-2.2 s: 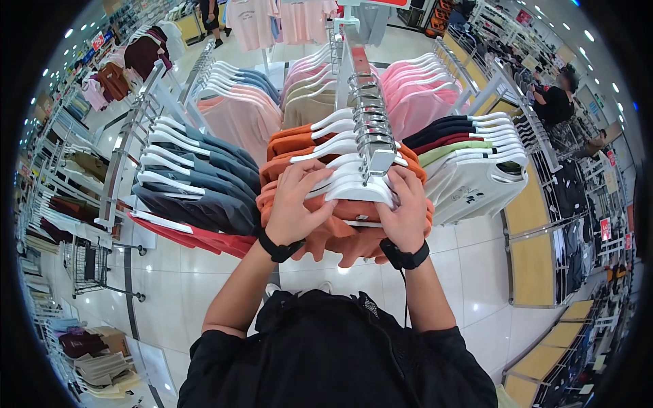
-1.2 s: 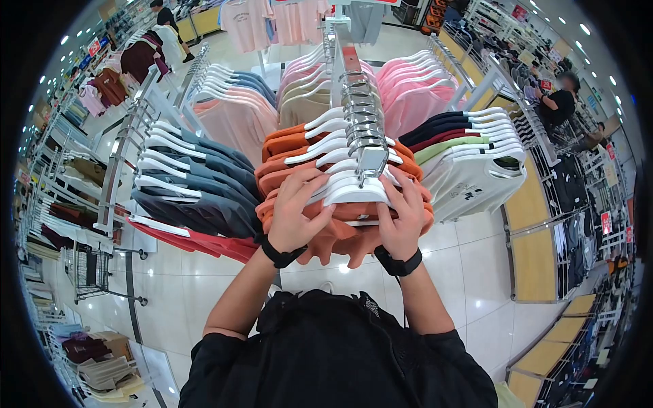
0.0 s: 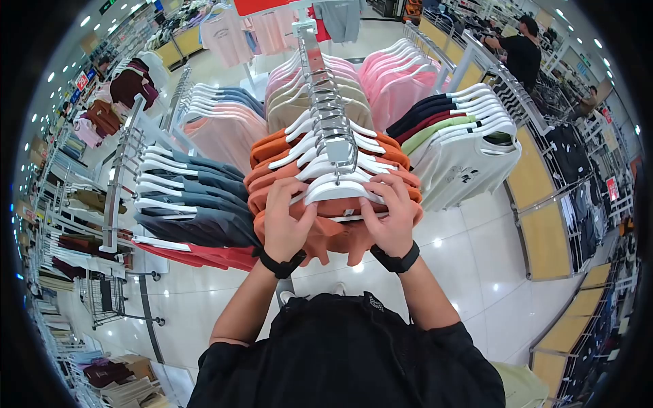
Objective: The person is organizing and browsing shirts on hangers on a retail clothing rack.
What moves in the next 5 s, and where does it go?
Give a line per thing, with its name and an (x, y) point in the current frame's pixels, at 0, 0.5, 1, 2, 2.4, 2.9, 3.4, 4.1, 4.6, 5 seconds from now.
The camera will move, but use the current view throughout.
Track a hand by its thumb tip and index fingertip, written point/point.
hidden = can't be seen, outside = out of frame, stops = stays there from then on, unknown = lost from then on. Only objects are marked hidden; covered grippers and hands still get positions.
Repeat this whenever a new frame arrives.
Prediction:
bunch of white and green T-shirts on hangers: (464, 161) (464, 161) (464, 161) (464, 161) (464, 161) (483, 161) (462, 160) (459, 159) (456, 170) (456, 170)
left hand: (312, 202)/(305, 184) (301, 229)/(286, 202) (255, 323)/(256, 325) (348, 293)/(346, 290) (467, 191)/(467, 172) (471, 171)/(465, 142) (463, 143)/(461, 118) (468, 151)/(467, 129) (449, 230)/(442, 220) (415, 309)/(410, 305)
right hand: (364, 199)/(367, 185) (390, 213)/(412, 191) (390, 344)/(390, 343) (431, 341)/(430, 341) (465, 293)/(462, 293) (491, 233)/(490, 231) (509, 149)/(511, 131) (506, 149)/(509, 131) (510, 172)/(509, 158) (458, 272)/(450, 268)

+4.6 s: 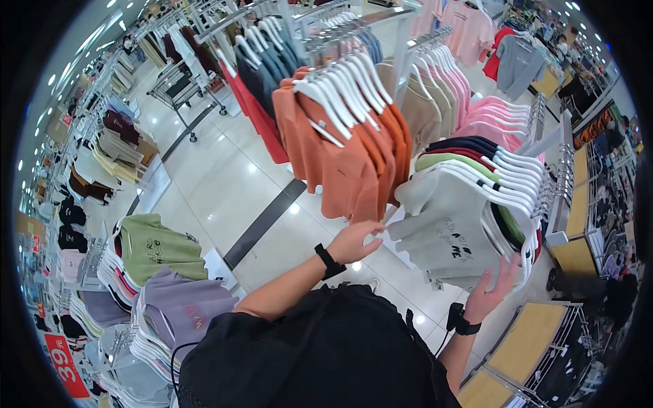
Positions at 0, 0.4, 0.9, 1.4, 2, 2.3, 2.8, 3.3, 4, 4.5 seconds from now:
left hand: (379, 239)/(383, 226) (291, 258)/(293, 254) (255, 243)/(257, 241) (208, 239)/(206, 240) (161, 242)/(156, 242) (129, 258)/(120, 261) (126, 265)/(121, 266) (151, 314)/(151, 325) (191, 337)/(193, 342) (183, 331)/(185, 333)
right hand: (488, 269)/(501, 253) (343, 276)/(343, 265) (301, 236)/(300, 231) (223, 193)/(222, 191) (173, 206)/(173, 207) (166, 209)/(166, 210) (147, 231)/(148, 234) (148, 262)/(149, 265) (150, 276)/(150, 279) (141, 311)/(140, 312)

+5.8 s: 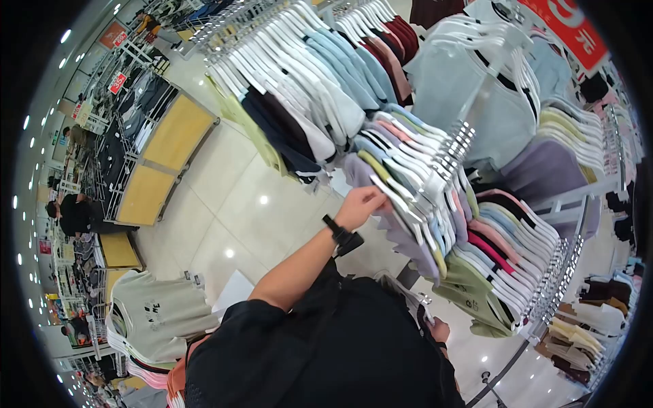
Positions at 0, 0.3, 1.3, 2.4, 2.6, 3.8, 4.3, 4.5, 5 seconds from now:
light gray T-shirt on hanger: (403, 294) (367, 258) (343, 234) (368, 248) (343, 224) (266, 124) stops
bunch of dark T-shirts on hangers: (286, 128) (286, 128) (292, 120) (246, 151) (234, 164) (267, 188) (326, 218) (364, 245) (416, 241)
yellow-green T-shirt on hanger: (245, 128) (245, 128) (257, 123) hidden hidden (259, 202) (307, 217) (340, 250) (389, 250)
navy T-shirt on hanger: (270, 133) (270, 133) (280, 133) (238, 194) (228, 195) (263, 210) (333, 247) (373, 277) (416, 258)
left hand: (385, 191)/(388, 192) (264, 147)/(265, 154) (242, 75)/(245, 78) (204, 124)/(209, 123) (190, 138)/(195, 139) (258, 170)/(264, 168) (332, 240)/(339, 221) (364, 259)/(374, 239) (397, 206)/(399, 194)
right hand: (426, 319)/(431, 321) (390, 282)/(395, 283) (345, 251)/(353, 256) (357, 256)/(366, 261) (341, 239)/(351, 246) (299, 214)/(307, 208) (334, 273)/(355, 245) (374, 295)/(399, 271) (429, 338)/(438, 330)

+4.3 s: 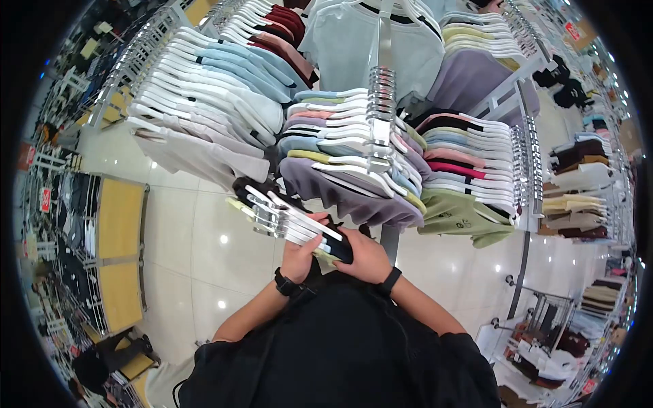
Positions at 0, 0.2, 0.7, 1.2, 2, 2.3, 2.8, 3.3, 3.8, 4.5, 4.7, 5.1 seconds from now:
bunch of dark T-shirts on hangers: (301, 219) (356, 225) (404, 198) (408, 174) (399, 200) (423, 222) (426, 191) (406, 181) (367, 158) (374, 165) stops
yellow-green T-shirt on hanger: (281, 230) (341, 245) (389, 222) (380, 198) (385, 215) (388, 246) (404, 214) (376, 196) (355, 196) (352, 190) stops
navy T-shirt on hanger: (321, 243) (379, 249) (411, 213) (413, 188) (408, 210) (431, 238) (430, 206) (406, 196) (367, 172) (376, 179) stops
left hand: (321, 235)/(317, 214) (361, 234)/(359, 211) (364, 171)/(359, 160) (371, 138)/(372, 135) (370, 179)/(369, 173) (432, 212)/(427, 198) (407, 157)/(401, 149) (358, 174)/(353, 166) (334, 169)/(329, 140) (343, 219)/(344, 213) (370, 241)/(371, 233) (427, 237)/(432, 231)
right hand: (339, 264)/(342, 228) (386, 262)/(396, 228) (452, 269)/(455, 259) (450, 270)/(450, 265) (448, 267)/(447, 262) (447, 263)/(445, 259) (451, 270)/(449, 266) (448, 249)/(447, 244) (388, 199)/(408, 168) (410, 278)/(410, 275) (410, 297)/(409, 294) (404, 329)/(401, 328)

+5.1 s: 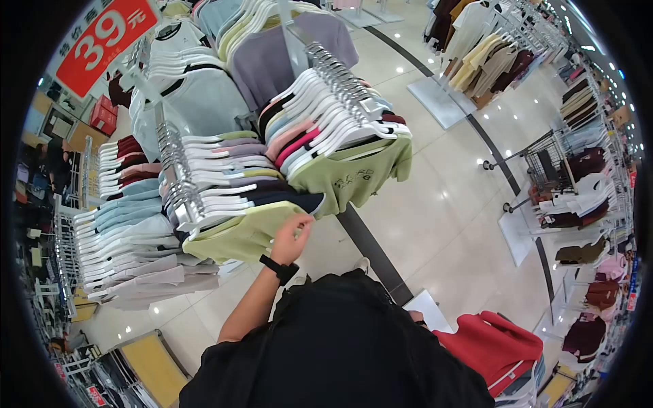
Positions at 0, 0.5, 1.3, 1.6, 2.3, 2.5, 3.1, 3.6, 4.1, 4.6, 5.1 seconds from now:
yellow-green T-shirt on hanger: (245, 235) (245, 235) (245, 235) (245, 235) (245, 235) (245, 235) (245, 235) (252, 235) (314, 237) (367, 187) (348, 168)
olive green printed T-shirt on hanger: (352, 175) (365, 172) (324, 229) (265, 267) (169, 290) (178, 292) (163, 295) stops
left hand: (309, 224)/(310, 217) (344, 164)/(331, 166) (277, 229)/(270, 236) (200, 269)/(201, 286) (93, 303)/(97, 305) (105, 303)/(107, 306) (177, 255)/(168, 244) (201, 243)/(194, 247) (257, 240)/(250, 237) (328, 174)/(318, 173) (256, 218)/(253, 221)
right hand: (410, 293)/(408, 294) (437, 250)/(434, 251) (422, 263)/(419, 264) (402, 244)/(401, 245) (342, 252)/(343, 252) (339, 252)/(340, 254) (347, 252)/(347, 255) (372, 278)/(371, 279) (362, 264)/(361, 264) (413, 288)/(412, 288) (408, 259)/(407, 261)

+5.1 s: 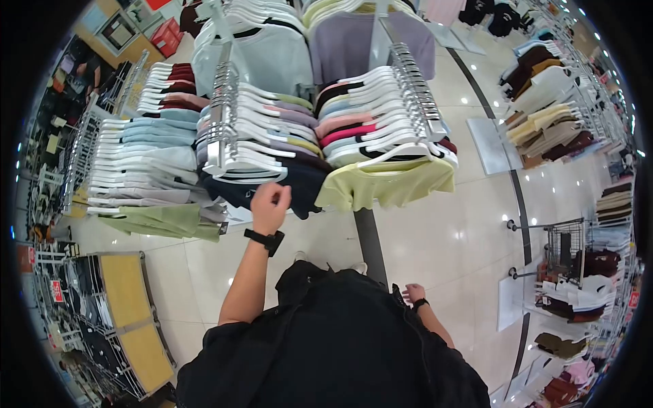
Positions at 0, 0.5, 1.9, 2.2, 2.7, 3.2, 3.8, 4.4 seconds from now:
navy T-shirt on hanger: (260, 192) (274, 193) (401, 196) (400, 188) (386, 191) stops
left hand: (284, 187)/(280, 189) (223, 178)/(214, 181) (382, 179)/(374, 173) (364, 176)/(362, 168) (259, 199)/(250, 200) (234, 161)/(218, 124) (224, 148)/(221, 133) (230, 140)/(224, 134)
right hand: (406, 283)/(404, 283) (368, 264)/(367, 264) (396, 309)/(395, 310) (395, 284)/(394, 284) (364, 283)/(364, 285) (338, 270)/(339, 271) (341, 281)/(343, 281) (339, 283)/(339, 283)

